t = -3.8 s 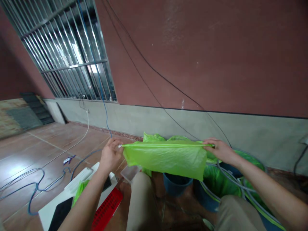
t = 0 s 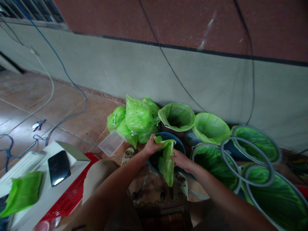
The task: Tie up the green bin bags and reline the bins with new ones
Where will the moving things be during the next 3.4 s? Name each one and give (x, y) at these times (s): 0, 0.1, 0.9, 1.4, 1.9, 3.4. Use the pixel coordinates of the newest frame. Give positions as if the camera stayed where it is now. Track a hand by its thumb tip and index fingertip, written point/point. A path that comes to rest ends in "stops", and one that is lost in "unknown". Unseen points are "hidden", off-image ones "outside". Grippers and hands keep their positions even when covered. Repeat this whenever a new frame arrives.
green bin bag: (167, 160) (166, 162) (168, 157) (167, 156) (165, 151) (167, 158)
left hand: (162, 144)/(157, 132) (161, 141)/(156, 129) (149, 140)/(152, 132) (157, 151)/(150, 139) unknown
right hand: (169, 159)/(165, 155) (168, 170)/(165, 169) (182, 143)/(180, 147) (181, 143)/(180, 147) (188, 143)/(188, 140) (180, 138)/(182, 135)

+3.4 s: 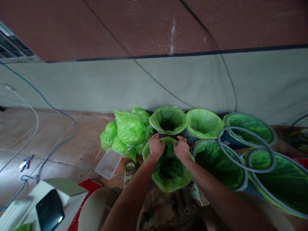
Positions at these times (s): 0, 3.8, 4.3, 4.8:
green bin bag: (168, 167) (163, 161) (165, 164) (164, 163)
right hand: (176, 142)/(178, 138) (182, 178)/(184, 179) (183, 174)/(182, 173) (187, 168)/(187, 166)

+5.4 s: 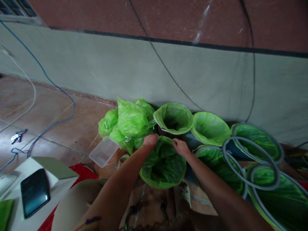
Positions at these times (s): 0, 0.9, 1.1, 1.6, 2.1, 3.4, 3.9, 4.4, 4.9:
green bin bag: (164, 164) (161, 160) (160, 160) (161, 162) (160, 161) (161, 164) (161, 156) (162, 159) (159, 159)
blue plastic bin: (164, 166) (161, 162) (160, 162) (161, 164) (159, 163) (161, 165) (160, 159) (161, 162) (159, 161)
left hand: (158, 140)/(159, 138) (152, 134)/(147, 129) (155, 130)/(153, 129) (158, 139)/(157, 138) (158, 134)/(154, 128) (161, 138)/(160, 138) (155, 137)/(152, 129) (156, 133)/(156, 134) (153, 139)/(153, 130)
right hand: (171, 143)/(171, 142) (176, 165)/(180, 166) (180, 152)/(184, 149) (170, 142)/(170, 142) (180, 161)/(182, 161) (167, 140)/(165, 138) (180, 154)/(180, 153) (173, 139)/(173, 138) (176, 151)/(177, 152)

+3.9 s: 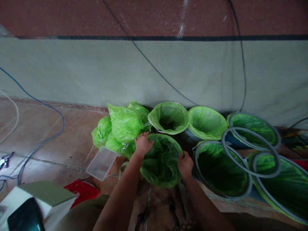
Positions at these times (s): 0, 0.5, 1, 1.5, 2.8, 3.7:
left hand: (152, 141)/(149, 132) (153, 136)/(153, 137) (150, 143)/(149, 133) unknown
right hand: (181, 154)/(181, 153) (171, 140)/(171, 138) (176, 152)/(177, 152) (173, 136)/(171, 140) (166, 141)/(165, 140) (166, 138)/(166, 135)

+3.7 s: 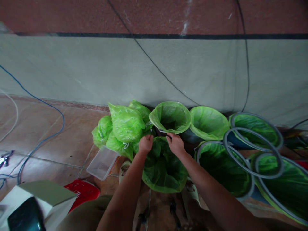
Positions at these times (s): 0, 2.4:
grey bin rim ring: (253, 153) (164, 155)
left hand: (152, 137)/(153, 139) (142, 145)/(144, 143)
right hand: (167, 137)/(167, 135) (191, 156)/(189, 153)

